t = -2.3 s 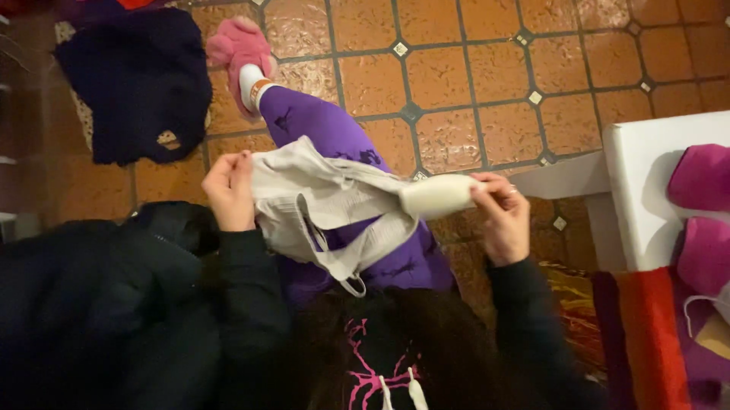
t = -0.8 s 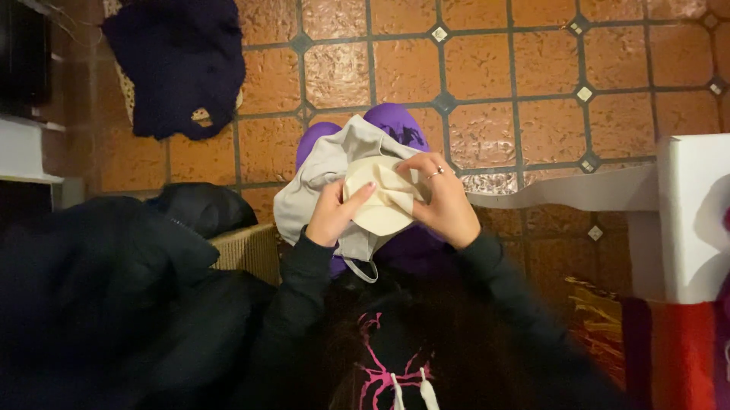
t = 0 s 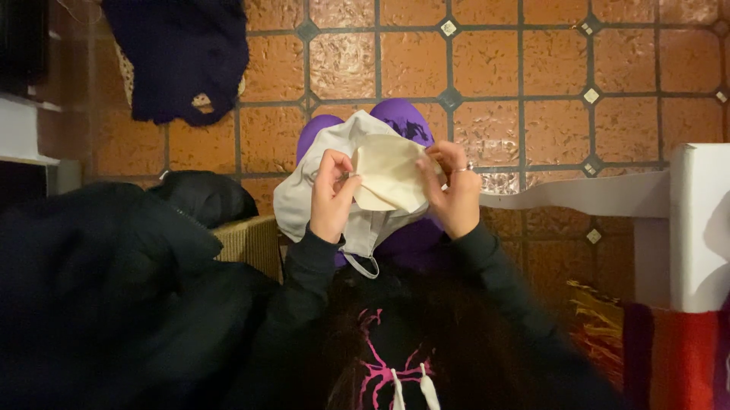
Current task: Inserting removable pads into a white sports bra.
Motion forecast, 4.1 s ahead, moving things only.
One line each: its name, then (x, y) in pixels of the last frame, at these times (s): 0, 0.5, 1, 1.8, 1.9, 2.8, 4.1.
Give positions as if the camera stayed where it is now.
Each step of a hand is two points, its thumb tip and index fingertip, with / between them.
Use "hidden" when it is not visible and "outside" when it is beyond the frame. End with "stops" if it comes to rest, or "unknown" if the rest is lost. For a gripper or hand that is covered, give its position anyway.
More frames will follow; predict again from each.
cream foam bra pad: (386, 177) (394, 172) (365, 185) (363, 174) (376, 172) (390, 178) (352, 171)
cream foam bra pad: (394, 171) (411, 167) (499, 133) (428, 175) (432, 166) (421, 215) (431, 180)
left hand: (360, 179)/(349, 170) (378, 200)/(366, 150) (356, 186)/(349, 166) (372, 187)/(354, 150) (377, 188)/(358, 158) (357, 169)/(377, 169) (293, 190)/(355, 139)
right hand: (425, 158)/(438, 146) (442, 157)/(443, 152) (534, 140)/(537, 138) (446, 155)/(444, 141) (450, 151)/(458, 131) (423, 172)/(416, 179) (464, 165)/(459, 156)

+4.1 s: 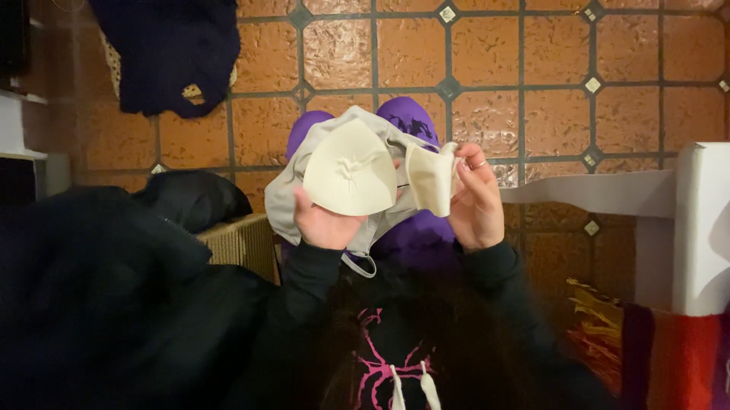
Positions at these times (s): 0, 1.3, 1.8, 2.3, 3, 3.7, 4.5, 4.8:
cream foam bra pad: (350, 170) (359, 165) (358, 180) (387, 188) (399, 171) (384, 174) (419, 225) (410, 223)
cream foam bra pad: (431, 178) outside outside hidden hidden hidden hidden hidden
left hand: (289, 190)/(353, 135) (350, 161)/(350, 153) (353, 177)/(348, 170) (377, 171)/(380, 167) (400, 201)/(401, 173) (356, 184)/(363, 176) (397, 219)/(397, 202) (386, 218)/(399, 209)
right hand: (466, 163)/(461, 153) (695, 192)/outside (681, 172)/outside (407, 184)/(408, 174) (412, 188)/(409, 171) (424, 171)/(410, 151) (430, 225)/(421, 187) (436, 216)/(416, 208)

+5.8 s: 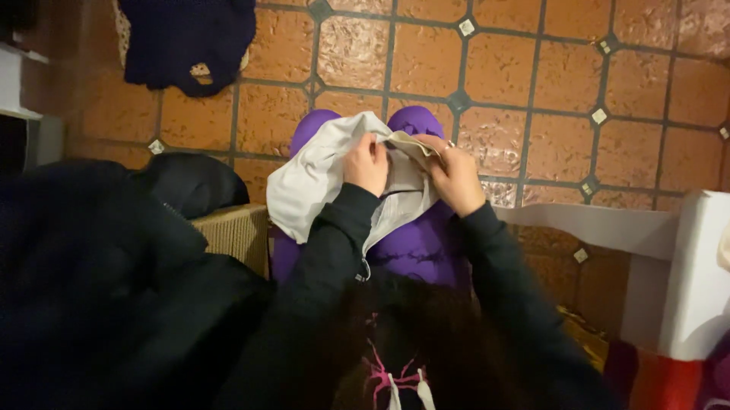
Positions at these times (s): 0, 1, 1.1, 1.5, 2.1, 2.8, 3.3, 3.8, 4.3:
white sports bra: (342, 173) (388, 161) (388, 169) (396, 169) (392, 162) (386, 175) (415, 190) (416, 130) (444, 134)
cream foam bra pad: (413, 146) (486, 160) (483, 179) (480, 176) (476, 169) hidden hidden hidden hidden
left hand: (382, 142)/(379, 143) (460, 151)/(453, 149) (461, 163)/(454, 160) (484, 188)/(481, 182) (455, 170)/(453, 157) (460, 174)/(462, 162) (469, 158)/(467, 146) (475, 158)/(475, 148) (447, 180)/(389, 180)
right hand: (431, 160)/(419, 139) (494, 166)/(494, 153) (494, 183)/(492, 168) (480, 189)/(482, 190) (469, 179)/(472, 157) (468, 169)/(456, 149) (465, 172)/(460, 154) (444, 153)/(440, 121) (485, 129)/(475, 116)

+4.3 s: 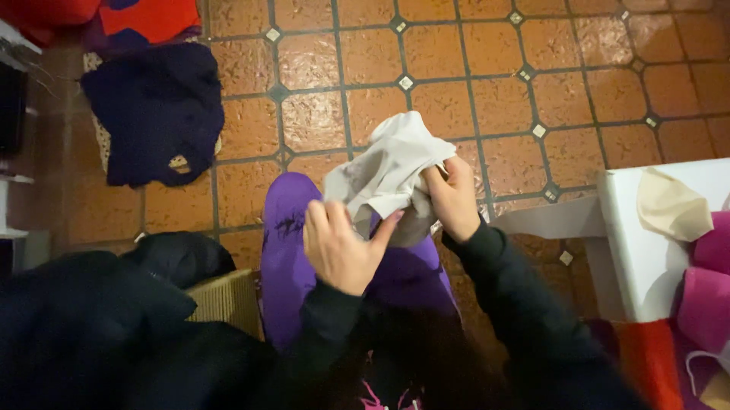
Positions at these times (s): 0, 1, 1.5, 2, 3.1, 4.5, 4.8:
white sports bra: (388, 173) (382, 223) (378, 204) (382, 218) (382, 227) (361, 212) (364, 210)
left hand: (394, 210)/(345, 219) (428, 281)/(424, 278) (350, 204)/(371, 186) (396, 236)/(398, 221) (408, 283)/(386, 243) (365, 233)/(355, 212) (372, 226)/(345, 207)
right hand: (423, 163)/(413, 154) (398, 215)/(400, 191) (418, 231)/(405, 210) (406, 227)/(413, 218) (418, 233)/(423, 208) (406, 233)/(408, 219) (409, 234)/(408, 218)

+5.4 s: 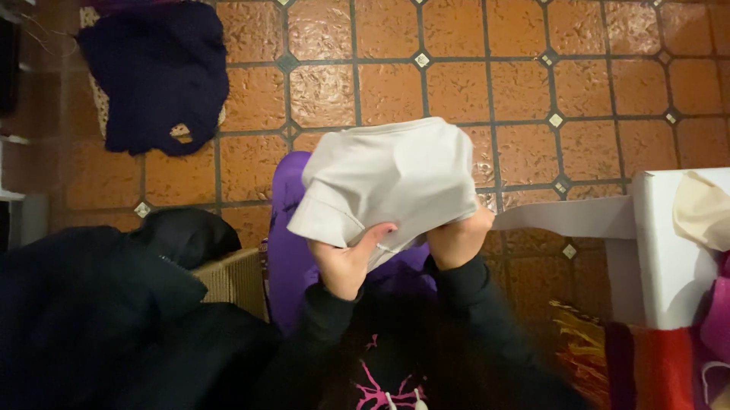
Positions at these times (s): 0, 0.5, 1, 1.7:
white sports bra: (386, 184) (386, 199) (385, 194) (370, 195)
left hand: (391, 226)/(359, 200) (354, 226)/(351, 200) (378, 208)/(368, 189) (374, 200)/(365, 174)
right hand: (428, 198)/(438, 182) (405, 221)/(414, 196) (421, 225)/(433, 199) (411, 239)/(400, 212)

